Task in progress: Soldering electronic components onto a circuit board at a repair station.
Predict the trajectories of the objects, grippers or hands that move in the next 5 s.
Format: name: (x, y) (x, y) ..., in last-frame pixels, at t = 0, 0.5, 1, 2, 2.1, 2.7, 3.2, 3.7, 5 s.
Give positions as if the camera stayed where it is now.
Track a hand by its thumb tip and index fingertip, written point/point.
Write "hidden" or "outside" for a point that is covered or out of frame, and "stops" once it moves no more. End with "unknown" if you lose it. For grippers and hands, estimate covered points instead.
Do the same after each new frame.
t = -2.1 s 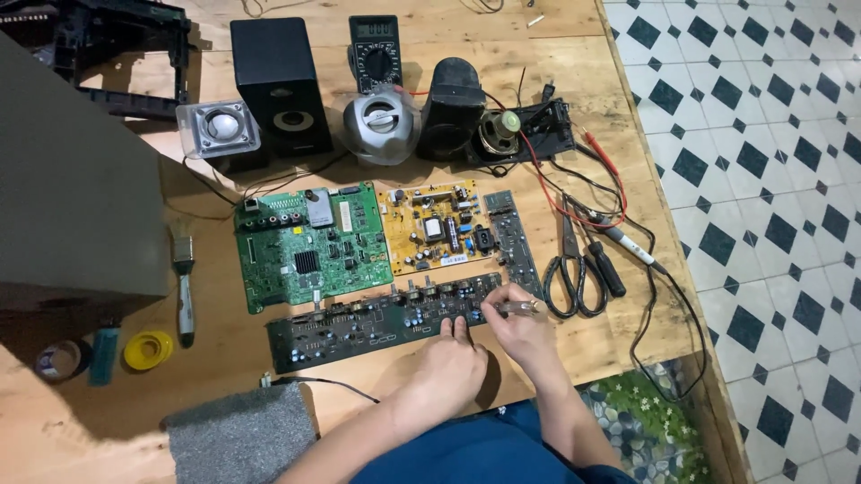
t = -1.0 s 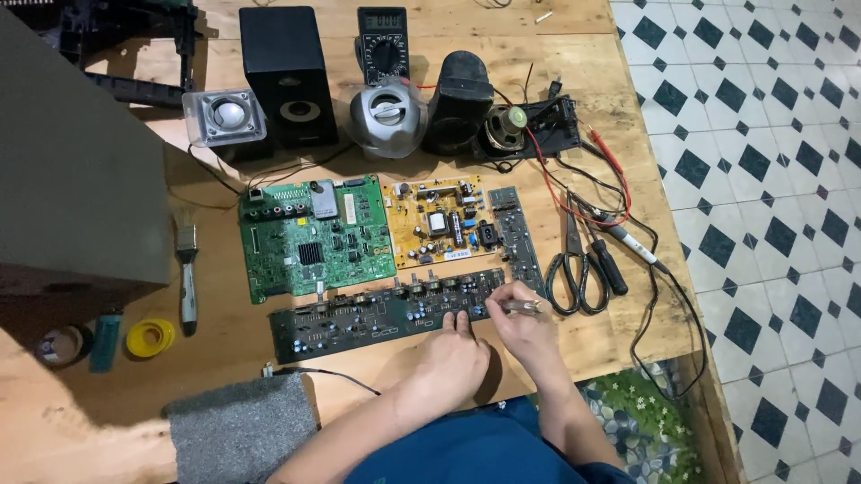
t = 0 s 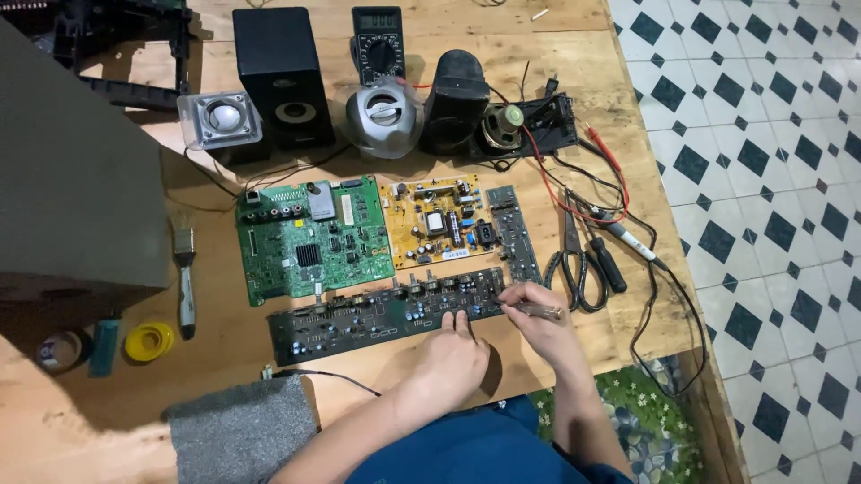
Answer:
clear-handled tester screwdriver: (533, 309) (535, 305) (531, 309) (533, 317) (529, 319) (537, 310) (533, 323) (539, 324) (524, 293)

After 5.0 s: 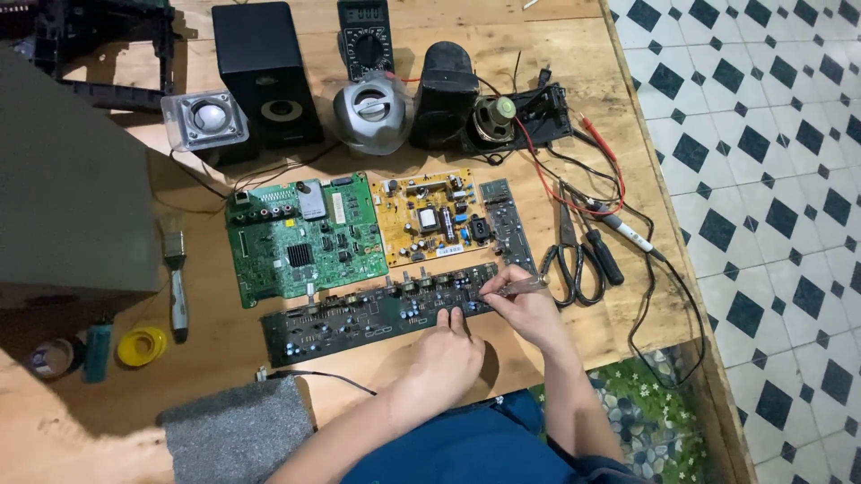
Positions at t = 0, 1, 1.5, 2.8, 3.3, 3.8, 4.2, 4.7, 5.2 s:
clear-handled tester screwdriver: (517, 288) (513, 286) (521, 316) (498, 355) (502, 354) (507, 353) (517, 352) (539, 328) (541, 326)
left hand: (459, 355)/(464, 345) (460, 355)/(465, 340) (461, 355)/(469, 336) (466, 358)/(470, 328) (468, 370)/(472, 326) (463, 357)/(467, 331) (466, 381)/(466, 336) (456, 355)/(469, 334) (458, 356)/(467, 338)
right hand: (486, 294)/(492, 294) (483, 292)/(490, 291) (489, 309)/(498, 310) (472, 329)/(472, 329) (475, 329)/(473, 330) (475, 327)/(475, 330) (488, 321)/(489, 329) (504, 309)/(509, 313) (504, 309)/(512, 307)

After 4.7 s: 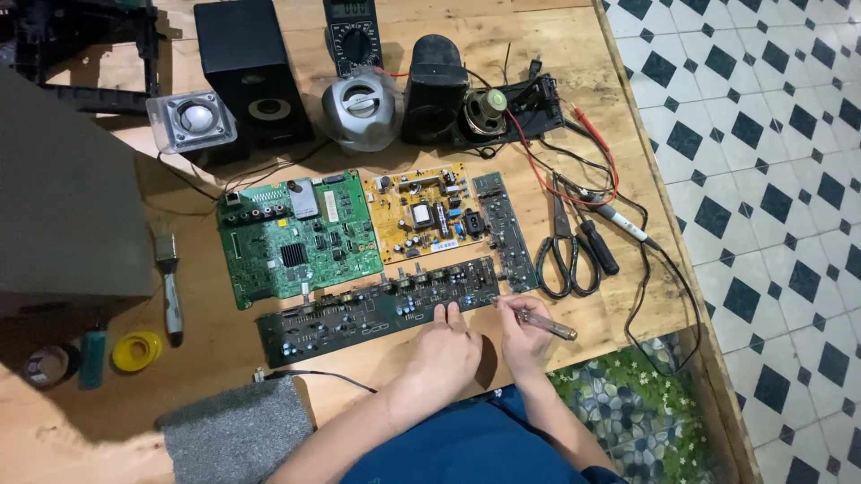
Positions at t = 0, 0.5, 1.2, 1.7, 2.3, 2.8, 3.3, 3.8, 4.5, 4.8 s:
clear-handled tester screwdriver: (538, 320) (540, 318) (545, 293) (535, 307) (529, 316) (520, 300) (517, 266) (517, 276) (524, 300) (517, 306)
right hand: (503, 302)/(508, 306) (503, 302)/(511, 300) (504, 290)/(518, 281) (500, 296)/(512, 295) (494, 295)/(498, 294) (485, 285)/(491, 284) (489, 263)/(494, 263) (487, 273)/(492, 276) (493, 285)/(497, 283) (488, 288)/(492, 291)

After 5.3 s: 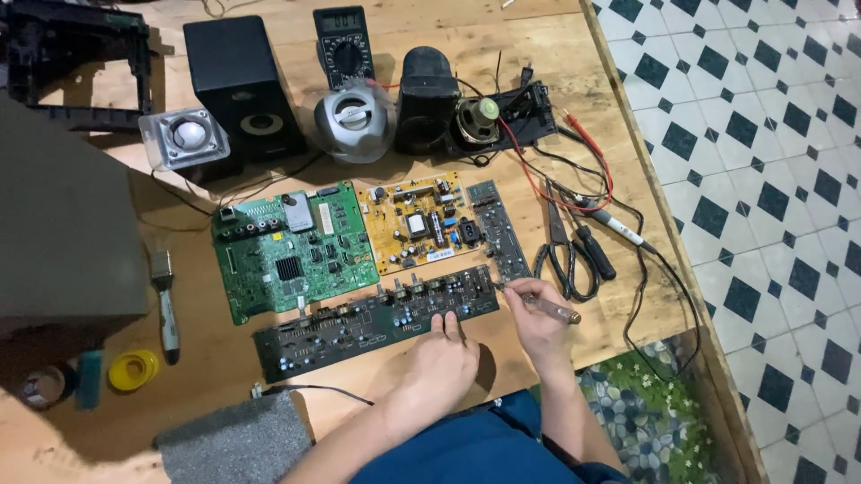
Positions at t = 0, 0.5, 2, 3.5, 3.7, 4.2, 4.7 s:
clear-handled tester screwdriver: (543, 305) (529, 294) (549, 300) (564, 284) (595, 323) (548, 294) (530, 283)
right hand: (508, 291)/(511, 288) (497, 282)/(498, 282) (519, 291)/(523, 289) (551, 310)/(551, 318) (574, 342)/(583, 356) (506, 276)/(511, 277) (496, 274)/(500, 273)

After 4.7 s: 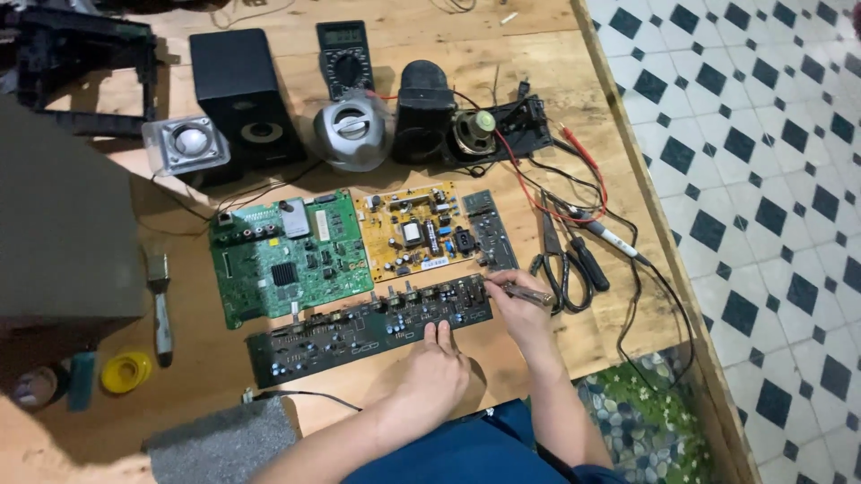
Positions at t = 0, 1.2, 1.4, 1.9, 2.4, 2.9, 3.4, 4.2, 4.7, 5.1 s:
clear-handled tester screwdriver: (521, 292) (522, 299) (520, 291) (506, 298) (501, 306) (499, 303) (495, 288) (505, 286) (539, 305) (562, 314)
left hand: (445, 372)/(455, 350) (445, 368)/(452, 346) (444, 368)/(451, 349) (447, 369)/(448, 351) (447, 367)/(451, 346) (441, 367)/(449, 346) (442, 367)/(450, 348) (444, 368)/(450, 351) (439, 367)/(450, 343) (431, 359)/(446, 343)
right hand: (487, 282)/(491, 281) (487, 292)/(494, 295) (487, 288)/(493, 290) (475, 290)/(482, 292) (474, 297)/(480, 301) (474, 300)/(481, 301) (462, 272)/(465, 273) (478, 270)/(481, 270) (510, 290)/(513, 290) (532, 298)/(535, 298)

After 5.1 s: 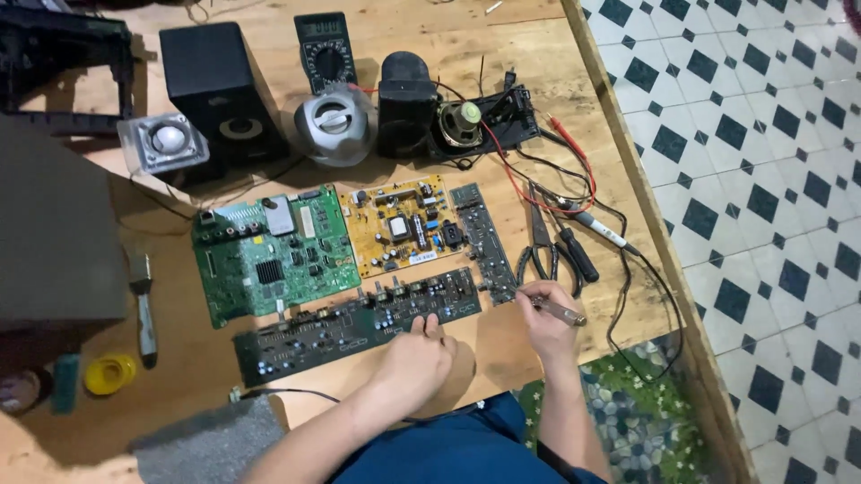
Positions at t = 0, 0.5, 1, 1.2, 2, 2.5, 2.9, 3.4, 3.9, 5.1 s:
clear-handled tester screwdriver: (552, 307) (550, 317) (551, 306) (551, 304) (564, 288) (549, 282) (542, 286) (549, 279) (552, 275) (551, 291)
left hand: (421, 354)/(437, 338) (492, 349)/(499, 327) (497, 350)/(502, 325) (498, 350)/(501, 325) (500, 354)/(501, 325) stops
right hand: (521, 291)/(524, 292) (516, 303)/(521, 304) (515, 298)/(522, 300) (515, 296)/(523, 298) (528, 288)/(539, 282) (517, 285)/(525, 281) (511, 289)/(518, 283) (517, 281)/(522, 279) (522, 279)/(528, 275) (520, 282)/(525, 282)

